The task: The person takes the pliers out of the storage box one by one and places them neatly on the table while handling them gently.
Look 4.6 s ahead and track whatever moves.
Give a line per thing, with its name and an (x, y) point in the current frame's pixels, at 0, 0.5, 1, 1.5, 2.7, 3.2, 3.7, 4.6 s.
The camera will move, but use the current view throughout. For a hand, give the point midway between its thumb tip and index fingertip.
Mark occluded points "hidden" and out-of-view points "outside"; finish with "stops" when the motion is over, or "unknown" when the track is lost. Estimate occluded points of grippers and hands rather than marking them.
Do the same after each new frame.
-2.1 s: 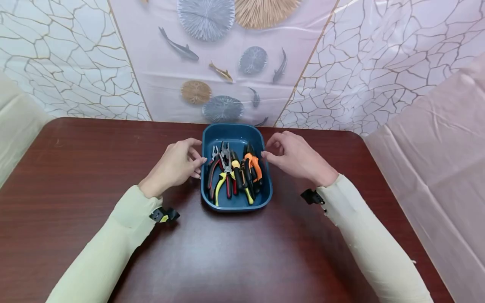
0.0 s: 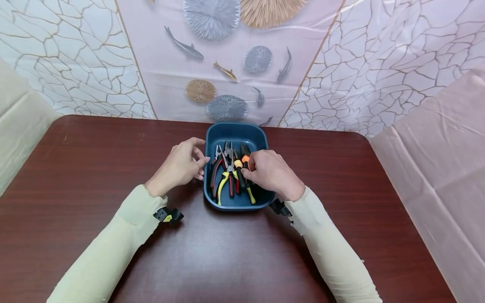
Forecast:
orange-handled long-nose pliers: (246, 160) (247, 164) (245, 167) (246, 169) (255, 155) (268, 147) (281, 140) (285, 144)
right hand: (252, 173) (249, 166) (249, 180) (248, 174) (258, 161) (269, 151) (282, 145) (286, 149)

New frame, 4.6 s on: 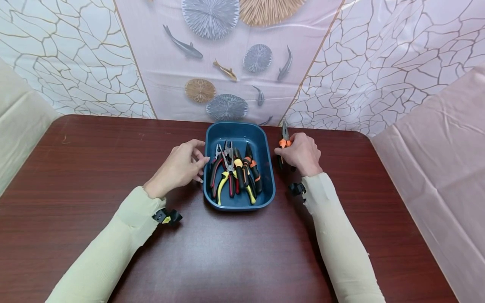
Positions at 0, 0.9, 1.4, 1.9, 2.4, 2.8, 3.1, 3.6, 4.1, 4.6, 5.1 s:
right hand: (287, 149) (285, 153) (285, 152) (286, 143) (276, 143) (265, 148) (254, 158) (252, 174) (251, 177) (249, 173) (248, 174)

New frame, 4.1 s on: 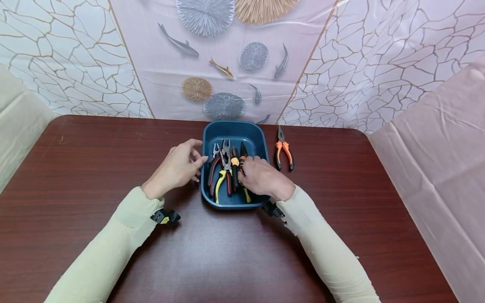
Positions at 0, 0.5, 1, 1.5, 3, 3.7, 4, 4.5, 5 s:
black pliers with orange stripes: (244, 159) (241, 159) (240, 158) (238, 157) (246, 153) (261, 142) (271, 137) (284, 132) (295, 130)
right hand: (249, 176) (247, 172) (245, 173) (243, 170) (248, 167) (262, 155) (273, 155) (284, 146) (294, 145)

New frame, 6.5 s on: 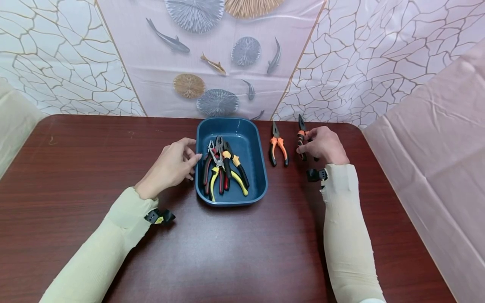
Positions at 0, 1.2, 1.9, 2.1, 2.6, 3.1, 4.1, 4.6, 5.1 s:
black pliers with orange stripes: (304, 135) (300, 140) (307, 144) stops
right hand: (305, 146) (304, 152) (298, 137) (288, 137) (253, 145) (231, 154) (231, 166) stops

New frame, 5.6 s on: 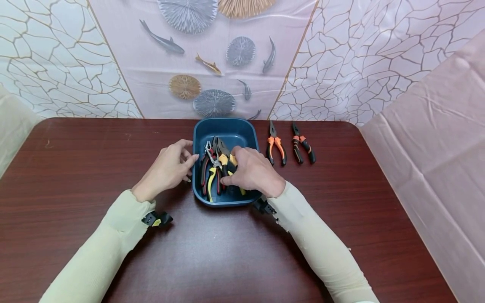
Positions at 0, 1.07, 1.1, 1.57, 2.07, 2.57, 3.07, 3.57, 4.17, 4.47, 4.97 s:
black pliers with pale yellow collars: (227, 160) (246, 143) (247, 142) (259, 134) (274, 127) (291, 123) (304, 122) (317, 122) (328, 126) (332, 128) (333, 132)
right hand: (232, 170) (249, 152) (249, 151) (262, 142) (277, 139) (291, 131) (304, 128) (317, 129) (330, 131) (335, 133) (336, 136)

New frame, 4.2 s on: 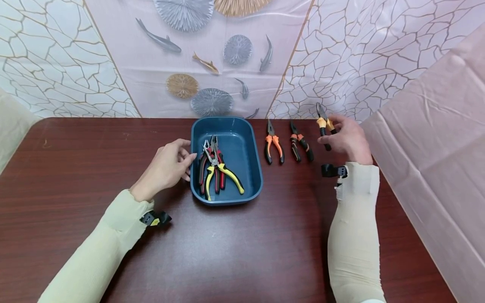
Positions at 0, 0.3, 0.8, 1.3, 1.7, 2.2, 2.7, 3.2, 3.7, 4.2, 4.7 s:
black pliers with pale yellow collars: (325, 124) (329, 126) (331, 130) (328, 134) (325, 137) (322, 138) (323, 137) (322, 138) (321, 139) (321, 139) hidden
right hand: (327, 129) (333, 131) (333, 135) (331, 139) (328, 140) (327, 141) (329, 143) (329, 143) (328, 139) (313, 132) (302, 129)

